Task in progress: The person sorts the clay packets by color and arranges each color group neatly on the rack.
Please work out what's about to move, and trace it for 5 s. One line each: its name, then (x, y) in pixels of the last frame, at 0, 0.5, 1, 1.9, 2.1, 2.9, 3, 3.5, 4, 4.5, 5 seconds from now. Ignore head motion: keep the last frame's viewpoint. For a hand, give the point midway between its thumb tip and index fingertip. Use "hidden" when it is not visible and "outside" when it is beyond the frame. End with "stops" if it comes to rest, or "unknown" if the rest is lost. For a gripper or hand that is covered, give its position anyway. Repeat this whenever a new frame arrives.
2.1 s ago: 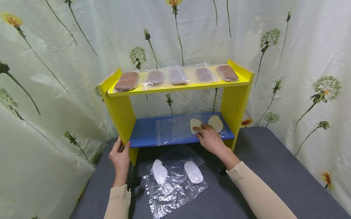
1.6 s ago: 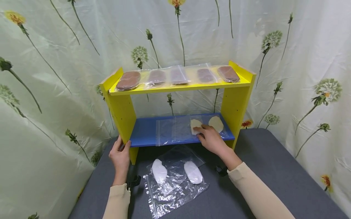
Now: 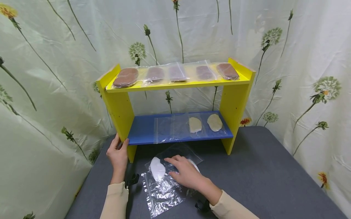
irregular white clay in clear zip bag: (158, 169) (158, 169) (157, 167) (156, 169) (156, 169) (158, 170) (158, 169) (156, 162) (158, 146) (161, 132) (168, 123)
right hand: (165, 167) (152, 180) (152, 181) (158, 179) (156, 174) (159, 169) (158, 170) (161, 165) (163, 151) (166, 137) (171, 124)

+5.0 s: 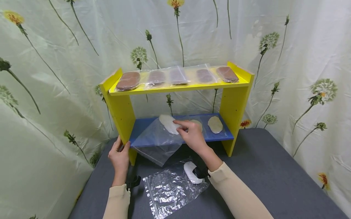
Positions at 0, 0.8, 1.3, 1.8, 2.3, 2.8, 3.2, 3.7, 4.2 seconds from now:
left hand: (122, 137) (123, 137) (122, 137) (122, 137) (123, 137) (123, 137) (123, 138) (120, 135) (123, 130)
right hand: (173, 126) (174, 126) (173, 133) (175, 133) (201, 132) (230, 121) (244, 118) (233, 130) (233, 133)

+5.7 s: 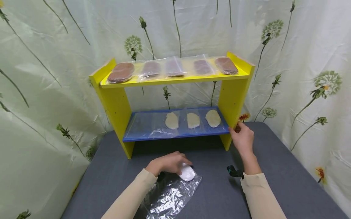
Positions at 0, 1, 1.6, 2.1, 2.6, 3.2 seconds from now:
oval white clay in clear zip bag: (186, 172) (178, 162) (173, 148) (165, 135) (156, 127) (149, 122)
left hand: (185, 171) (180, 158) (172, 144) (163, 134) (151, 124) (145, 119)

